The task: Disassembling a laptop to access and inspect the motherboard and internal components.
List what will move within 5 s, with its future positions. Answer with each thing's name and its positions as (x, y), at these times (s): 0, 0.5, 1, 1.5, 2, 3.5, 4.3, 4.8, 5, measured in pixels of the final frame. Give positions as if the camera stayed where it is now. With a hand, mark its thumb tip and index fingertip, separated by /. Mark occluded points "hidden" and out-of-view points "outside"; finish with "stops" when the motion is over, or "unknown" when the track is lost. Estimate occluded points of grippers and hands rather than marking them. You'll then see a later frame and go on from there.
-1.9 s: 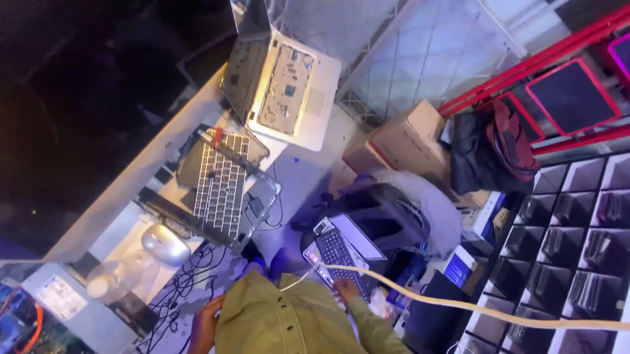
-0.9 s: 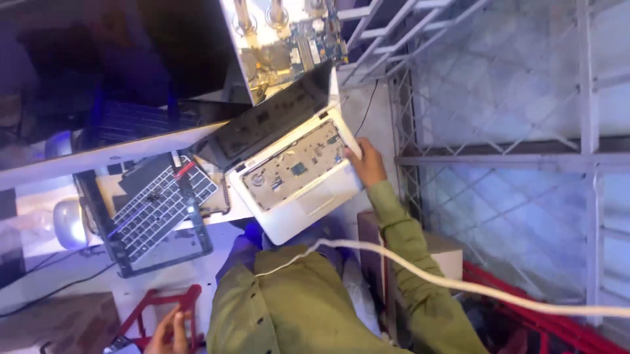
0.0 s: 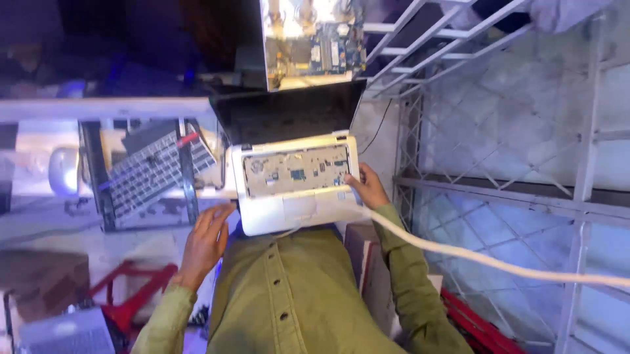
silver laptop without keyboard: (295, 169) (297, 172) (298, 178) (298, 177) (300, 175) (300, 187) (295, 185) (293, 208) (292, 206)
left hand: (225, 221)/(232, 207) (246, 218)/(259, 196) (257, 221)/(261, 199) (253, 211)/(259, 192) (253, 208)/(258, 193) (260, 219)/(256, 204) (252, 215)/(250, 206) (250, 225)/(248, 213) (249, 219)/(249, 209)
right hand: (344, 176)/(347, 168) (343, 173)/(346, 170) (346, 175)/(347, 171) (341, 177)/(343, 171) (366, 137)/(374, 127) (335, 138)/(339, 128) (336, 148)/(339, 135) (338, 169)/(343, 161) (340, 164)/(342, 160)

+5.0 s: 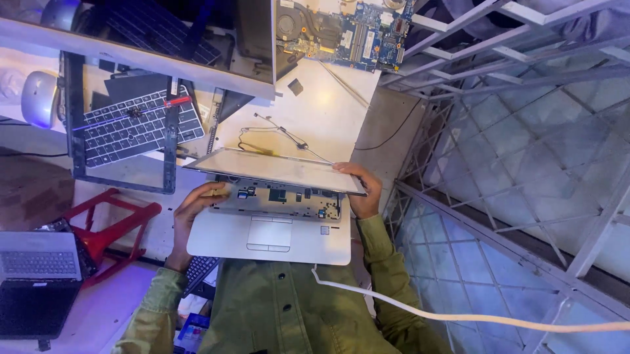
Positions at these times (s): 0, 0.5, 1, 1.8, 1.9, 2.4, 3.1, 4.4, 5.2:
silver laptop without keyboard: (276, 202) (269, 203) (281, 192) (283, 184) (281, 181) (281, 171) (287, 177) (297, 162) (296, 143)
left hand: (223, 209)/(226, 197) (205, 211)/(208, 206) (227, 207)/(227, 195) (223, 199)/(230, 191) (218, 183)/(229, 191) (207, 171)/(213, 188) (220, 182)/(214, 190) (239, 169)/(235, 159) (246, 157)/(224, 135)
right hand: (338, 176)/(341, 173) (344, 173)/(341, 176) (347, 154)/(349, 146) (347, 150)/(348, 144) (347, 149)/(348, 141) (342, 152)/(347, 142) (343, 172)/(348, 161) (356, 161)/(358, 148) (365, 158)/(363, 167)

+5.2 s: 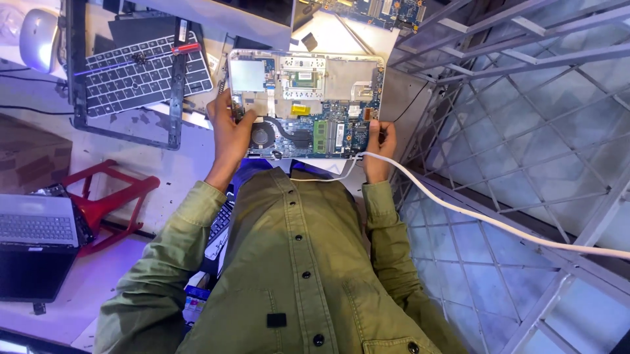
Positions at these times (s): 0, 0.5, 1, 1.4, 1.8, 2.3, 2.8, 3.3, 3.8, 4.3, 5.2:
left hand: (254, 115)/(231, 91) (253, 117)/(231, 96) (260, 129)/(231, 104) (264, 129)/(232, 104) (265, 137)/(232, 113) (271, 152)/(269, 136) (290, 162)/(290, 158) (293, 163)/(292, 159) (293, 166)/(287, 155) (295, 165)/(294, 151) (297, 160)/(293, 156)
right hand: (376, 123)/(373, 132) (375, 120)/(376, 127) (375, 123)/(378, 128) (372, 121)/(379, 126) (365, 109)/(377, 111) (372, 113)/(389, 105) (316, 163)/(318, 156) (326, 160)/(328, 151) (325, 159)/(328, 152) (326, 154)/(328, 150) (326, 152)/(328, 151)

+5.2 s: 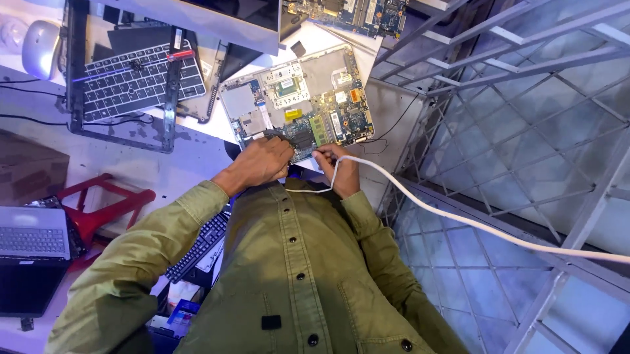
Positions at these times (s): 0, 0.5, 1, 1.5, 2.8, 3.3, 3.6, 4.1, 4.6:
left hand: (287, 162)/(283, 158) (282, 181)/(278, 179) (279, 189)/(280, 187) (278, 187)/(280, 186) (271, 187)/(268, 186) (261, 178)/(260, 180) (257, 181)/(255, 185) (260, 179)/(245, 165) (259, 180)/(238, 161)
right hand: (315, 153)/(316, 152) (315, 154)/(317, 153) (295, 176)/(292, 166) (295, 176)/(290, 163) (372, 141)/(370, 141) (373, 143)/(367, 143) (373, 144)/(366, 143) (374, 140)/(372, 132) (347, 158)/(369, 145)

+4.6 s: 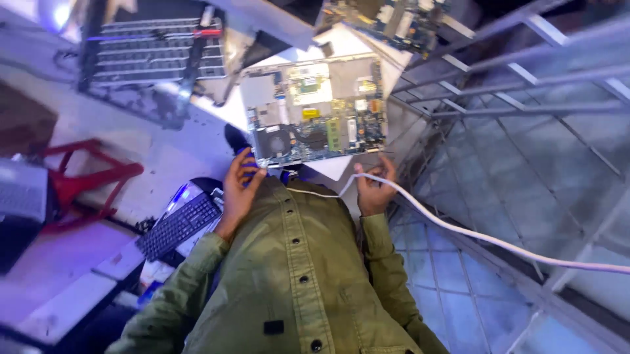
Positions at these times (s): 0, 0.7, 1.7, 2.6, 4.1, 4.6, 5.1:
silver laptop without keyboard: (314, 109) (320, 111) (315, 109) (301, 113) (290, 127) hidden hidden
black desktop keyboard: (177, 226) (177, 226) (177, 226) (177, 226) (177, 226) (202, 210) (186, 216)
left hand: (264, 172)/(246, 149) (265, 172)/(254, 152) (272, 168)/(268, 156) (258, 172)/(260, 168) (202, 220)/(200, 226) (190, 211)/(190, 235) (185, 207)/(181, 239)
right hand: (356, 165)/(380, 156) (304, 174)/(301, 165) (301, 174)/(298, 164) (298, 170)/(297, 165) (303, 195)/(308, 197) (191, 220)/(189, 203) (195, 184)/(195, 182)

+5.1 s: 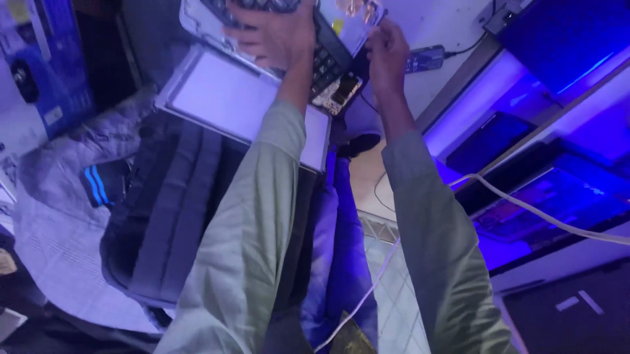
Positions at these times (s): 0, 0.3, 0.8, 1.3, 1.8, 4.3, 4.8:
black desktop keyboard: (295, 25) (273, 33) (267, 53) (271, 41) (242, 20) outside outside
silver laptop lid cover with copper foil: (325, 15) (320, 17) (323, 31) (328, 22) outside outside outside
white-backed LCD panel: (241, 106) (241, 106) (241, 106) (241, 106) (263, 116) hidden hidden
left hand: outside/(223, 3) (302, 19)/(220, 20) (297, 35)/(221, 43) (310, 47)/(252, 53) (222, 89)/(172, 60) unknown
right hand: (376, 29)/(376, 19) (359, 24)/(362, 13) (370, 36)/(372, 25) (340, 55)/(380, 26) (337, 72)/(381, 44) (325, 197)/(356, 170) (331, 206)/(354, 179)

